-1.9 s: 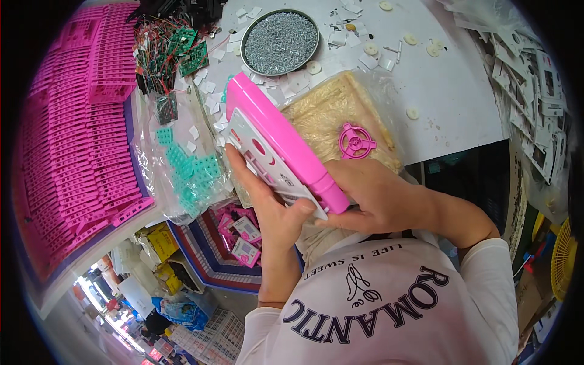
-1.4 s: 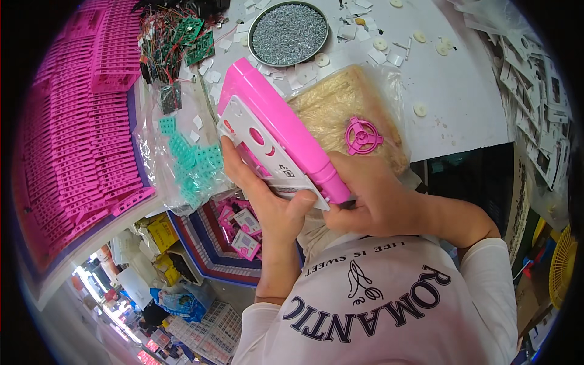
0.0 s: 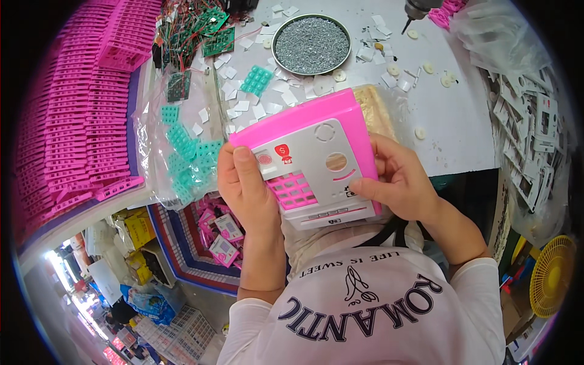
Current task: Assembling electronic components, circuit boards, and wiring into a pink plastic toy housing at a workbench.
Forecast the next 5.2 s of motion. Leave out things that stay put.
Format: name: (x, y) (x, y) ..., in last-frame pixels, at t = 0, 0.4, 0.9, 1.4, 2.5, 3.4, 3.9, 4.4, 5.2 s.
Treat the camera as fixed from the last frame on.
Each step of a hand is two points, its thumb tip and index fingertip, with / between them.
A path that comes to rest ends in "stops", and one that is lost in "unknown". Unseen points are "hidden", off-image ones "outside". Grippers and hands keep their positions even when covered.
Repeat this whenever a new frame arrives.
pink plastic toy housing: (308, 151) (307, 156) (332, 146) (358, 119) (344, 141) (343, 141) (345, 142) (344, 146) (350, 150)
white printed faceplate: (312, 175) (311, 174) (331, 160) (330, 133) hidden hidden hidden hidden hidden
gray electric screwdriver: (420, 7) (420, 7) (420, 7) (420, 7) (420, 7) (420, 7) hidden hidden (403, 7)
left hand: (231, 150)/(255, 143) (243, 158)/(269, 152) (278, 175)/(293, 176) (291, 152)/(288, 129) (356, 189)/(363, 156) (384, 204)/(380, 199) (357, 183)/(358, 136) (354, 179)/(353, 129) (318, 51)/(309, 53)
right hand: (352, 191)/(339, 150) (356, 187)/(348, 154) (381, 173)/(370, 129) (399, 108)/(380, 78) (388, 158)/(382, 135) (394, 182)/(387, 172) (380, 147)/(382, 140) (375, 144)/(371, 132) outside

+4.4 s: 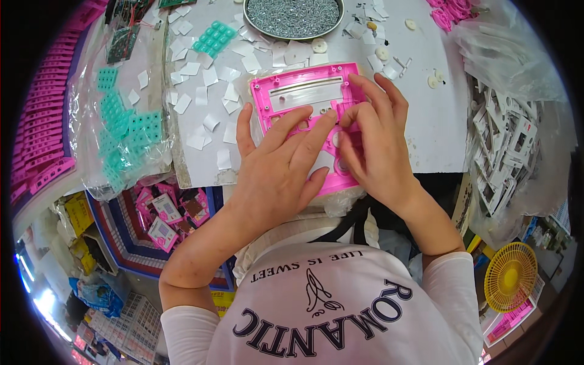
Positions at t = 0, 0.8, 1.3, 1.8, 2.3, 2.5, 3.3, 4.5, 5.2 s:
gray electric screwdriver: hidden outside (519, 93) (513, 229) (490, 160) (463, 178) (510, 81) hidden hidden
teal rubber keypad: hidden hidden hidden hidden hidden hidden hidden (302, 163) (292, 133)
left hand: (320, 169)/(331, 111) (300, 15)/(288, 15) (335, 134)/(330, 131) (344, 181)/(347, 175) (337, 163)/(335, 139) (336, 160)/(330, 138) (111, 83)/(106, 83) (228, 198)/(241, 176) (218, 193)/(231, 175)

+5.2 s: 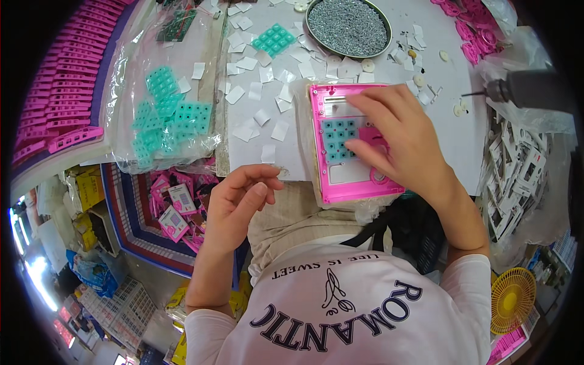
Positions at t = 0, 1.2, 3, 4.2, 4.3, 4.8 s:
brown circuit board with wires: hidden hidden (207, 127) (210, 124) (203, 128) (169, 170)
left hand: (261, 185)/(273, 170) outside (182, 137)/(203, 113) (186, 142)/(198, 114) (178, 152)/(188, 117) (158, 201)/(179, 158)
right hand: (354, 146)/(354, 108) (356, 201)/(348, 148) (255, 140)/(239, 105) (292, 83)/(270, 80) (286, 69)/(267, 81) (331, 221)/(358, 219)

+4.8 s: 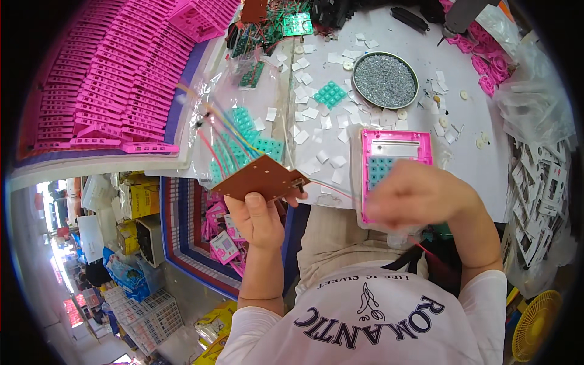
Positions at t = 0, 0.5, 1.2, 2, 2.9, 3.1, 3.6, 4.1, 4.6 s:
brown circuit board with wires: (260, 180) (356, 269) (402, 247) (389, 175) (387, 173) (385, 172) (384, 171) (384, 167) (379, 174)
left hand: (250, 198)/(266, 174) (363, 271)/(370, 262) (381, 251)/(389, 243) (383, 240)/(387, 207) (358, 211)/(353, 208) (360, 210)/(355, 208) (370, 219)/(377, 186) (371, 206)/(380, 178) (378, 69)/(371, 68)
right hand: (370, 223)/(391, 228) (418, 313)/(429, 292) (421, 266)/(411, 244) (392, 166)/(384, 153) (388, 162)/(384, 147) (386, 163)/(381, 147) (390, 157)/(390, 132) (385, 214)/(388, 185) (382, 218)/(386, 185)

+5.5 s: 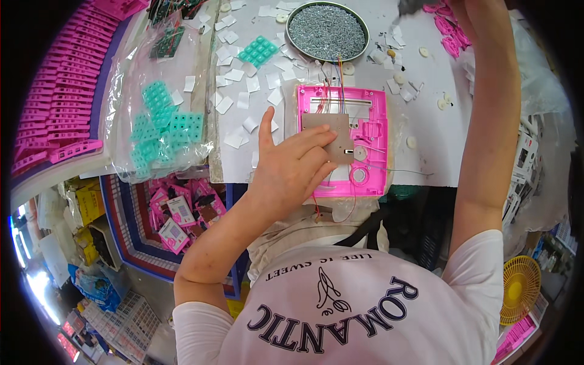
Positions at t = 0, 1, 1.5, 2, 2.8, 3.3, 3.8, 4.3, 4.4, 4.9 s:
gray electric screwdriver: (420, 5) (446, 145) (464, 157) (454, 112) (463, 126) (457, 116) (461, 113) (449, 110) (453, 109) (456, 108)
left hand: (330, 165)/(322, 163) (331, 169)/(324, 166) (334, 171)/(318, 168) (336, 174)/(314, 169) (330, 147)/(309, 160) (328, 151)/(318, 156) (330, 153)/(320, 156) stops

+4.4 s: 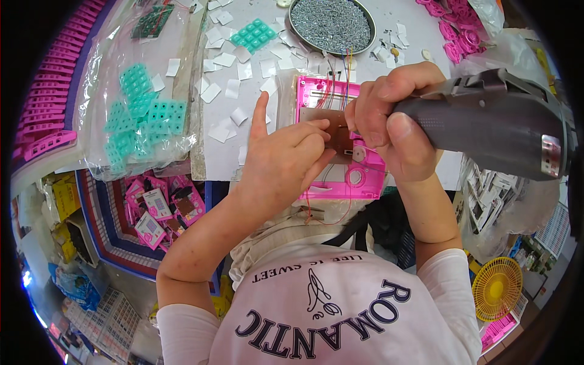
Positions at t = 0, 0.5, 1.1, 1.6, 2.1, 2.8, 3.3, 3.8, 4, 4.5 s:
gray electric screwdriver: (470, 123) (474, 123) (470, 131) (504, 193) (514, 182) (521, 152) (473, 174) (442, 219) (475, 181) (513, 171)
left hand: (326, 151)/(316, 154) (324, 153)/(316, 153) (329, 157)/(317, 153) (337, 161)/(332, 154) (338, 158)/(333, 151) (351, 20)/(344, 18) (342, 13)/(319, 15) (342, 13)/(326, 14) (344, 9)/(327, 14) (340, 43)/(331, 39)
right hand: (383, 116)/(382, 85) (389, 114)/(391, 83) (365, 125)/(379, 101) (469, 236)/(457, 160) (469, 229)/(449, 153) (498, 163)/(481, 110) (410, 197)/(390, 139) (327, 200)/(342, 177) (398, 209)/(386, 155) (499, 192)/(481, 132)

